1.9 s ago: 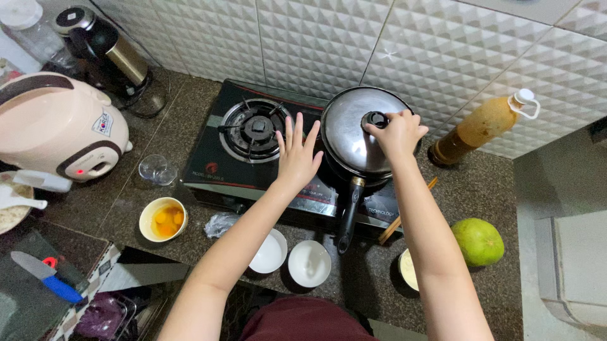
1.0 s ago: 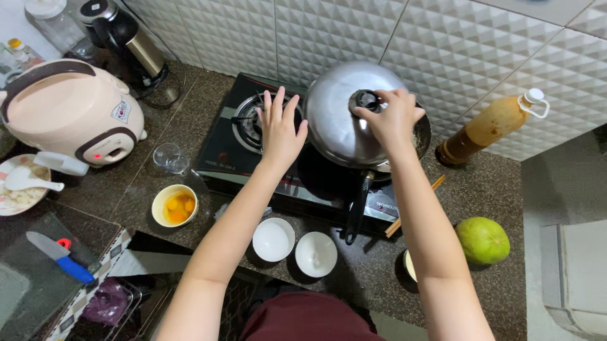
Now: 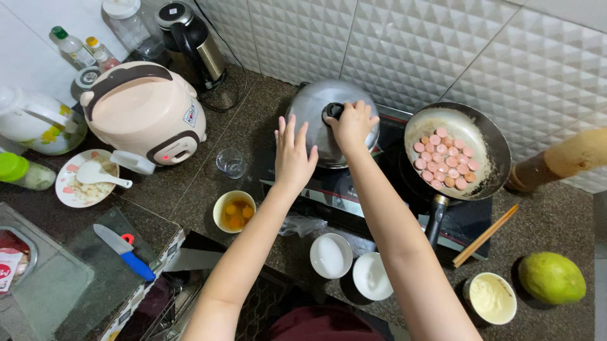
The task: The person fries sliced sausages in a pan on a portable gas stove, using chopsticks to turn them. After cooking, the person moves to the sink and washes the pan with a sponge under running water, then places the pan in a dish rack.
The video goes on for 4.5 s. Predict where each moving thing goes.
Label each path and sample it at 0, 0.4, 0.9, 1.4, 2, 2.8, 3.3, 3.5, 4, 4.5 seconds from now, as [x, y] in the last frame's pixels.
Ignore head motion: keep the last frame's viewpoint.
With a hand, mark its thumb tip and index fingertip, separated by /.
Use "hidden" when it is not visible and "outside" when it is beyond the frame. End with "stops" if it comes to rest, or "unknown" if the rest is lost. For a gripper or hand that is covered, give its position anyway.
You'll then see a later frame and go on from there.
pair of wooden chopsticks: [486, 236] [486, 236] [486, 236] [486, 236] [489, 226] [502, 184] [488, 182] [491, 182] [499, 177] [503, 178]
left hand: [315, 149]/[304, 123] [315, 150]/[305, 126] [321, 159]/[312, 133] [394, 174]/[400, 148] [486, 235]/[495, 212] [429, 204]/[431, 183] [422, 198]/[424, 176] [421, 197]/[423, 176] stops
right hand: [327, 120]/[344, 106] [327, 122]/[343, 114] [327, 128]/[343, 118] [426, 163]/[427, 151] [466, 264]/[467, 239] [528, 201]/[533, 200] [515, 195]/[521, 193] [521, 191]/[526, 190] [542, 186]/[549, 186] [544, 188]/[551, 188]

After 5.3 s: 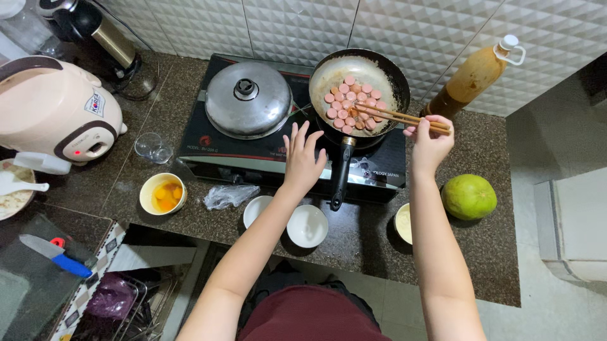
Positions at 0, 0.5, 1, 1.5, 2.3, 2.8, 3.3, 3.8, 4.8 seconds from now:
pair of wooden chopsticks: [401, 117] [411, 127] [411, 131] [400, 119] [402, 116] [402, 111] [408, 107] [416, 104] [408, 101]
left hand: [323, 152]/[320, 133] [311, 174]/[304, 173] [317, 183]/[311, 177] [313, 153]/[308, 142] [320, 132]/[316, 120] stops
right hand: [426, 119]/[430, 119] [432, 130]/[437, 130] [423, 134]/[426, 130] [412, 121]/[415, 118] [415, 121]/[417, 119] [416, 120]/[417, 118] [425, 111]/[427, 109] [438, 107]/[441, 106] [418, 108]/[419, 104]

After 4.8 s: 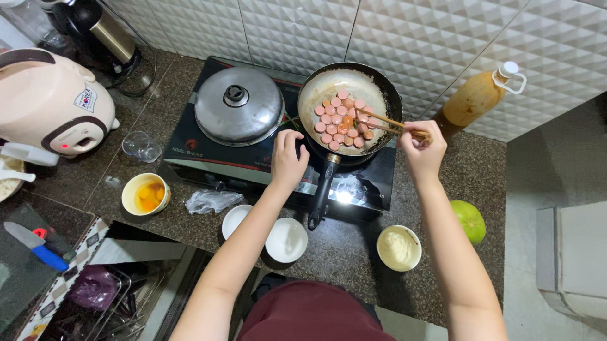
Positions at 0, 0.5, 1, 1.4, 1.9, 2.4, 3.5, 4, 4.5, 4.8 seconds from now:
pair of wooden chopsticks: [392, 125] [388, 123] [408, 120] [403, 118] [397, 115] [411, 112] [408, 122] [414, 122] [398, 131] [385, 133]
right hand: [405, 130]/[406, 127] [403, 129]/[404, 127] [433, 121]/[437, 121] [422, 121]/[426, 119] [415, 119]/[417, 117] [434, 115]/[438, 114] [428, 126]/[430, 124] [439, 124]/[443, 123] [413, 135]/[414, 134] [387, 136]/[389, 132]

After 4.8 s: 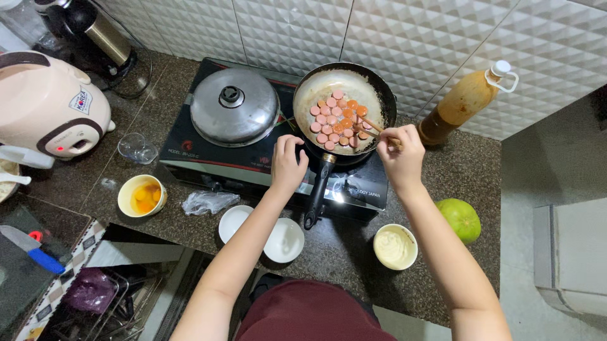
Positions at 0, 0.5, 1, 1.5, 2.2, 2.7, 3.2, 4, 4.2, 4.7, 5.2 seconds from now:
pair of wooden chopsticks: [380, 134] [395, 127] [403, 130] [406, 129] [401, 135] [415, 134] [412, 137] [416, 137] [417, 138] [403, 144] [420, 136]
right hand: [382, 137]/[384, 133] [414, 127]/[417, 124] [421, 130]/[425, 128] [425, 132]/[429, 130] [423, 136]/[425, 133] [441, 135]/[446, 134] [431, 139]/[434, 137] [438, 139]/[443, 137] [437, 141]/[441, 139] [420, 146]/[422, 145] [442, 135]/[446, 133]

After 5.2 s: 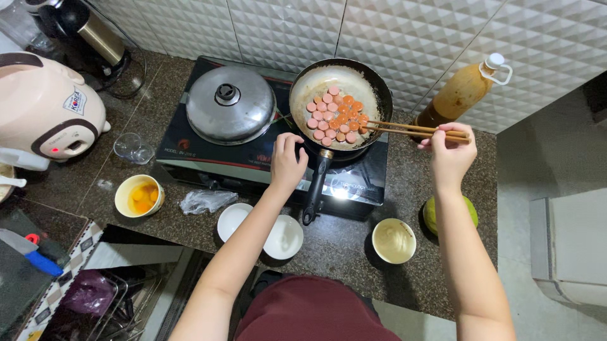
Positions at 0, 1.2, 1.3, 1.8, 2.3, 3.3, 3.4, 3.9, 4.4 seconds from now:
pair of wooden chopsticks: [416, 131] [407, 139] [411, 137] [404, 140] [390, 135] [393, 137] [389, 140] [391, 139] [384, 140]
right hand: [438, 129]/[442, 127] [433, 133]/[438, 130] [434, 132]/[438, 131] [424, 134]/[428, 132] [406, 134]/[408, 132] [415, 134]/[418, 132] [410, 138]/[412, 136] [413, 137]/[416, 135] [404, 140]/[407, 138]

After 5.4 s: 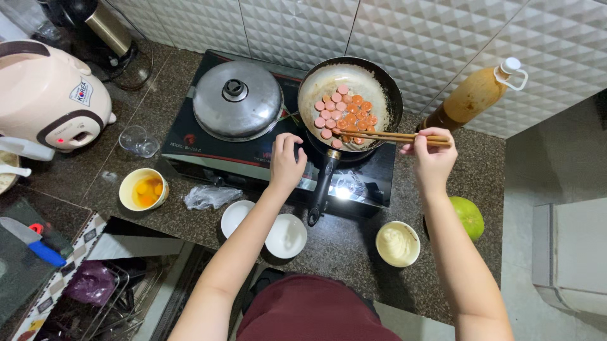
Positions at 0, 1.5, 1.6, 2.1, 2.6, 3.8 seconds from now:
pair of wooden chopsticks: [394, 137] [392, 135] [393, 135] [394, 143] [396, 140] [406, 136]
right hand: [419, 134]/[423, 132] [418, 132]/[422, 130] [418, 133]/[422, 131] [417, 138]/[419, 136] [419, 134]/[422, 132] [432, 129]/[435, 126]

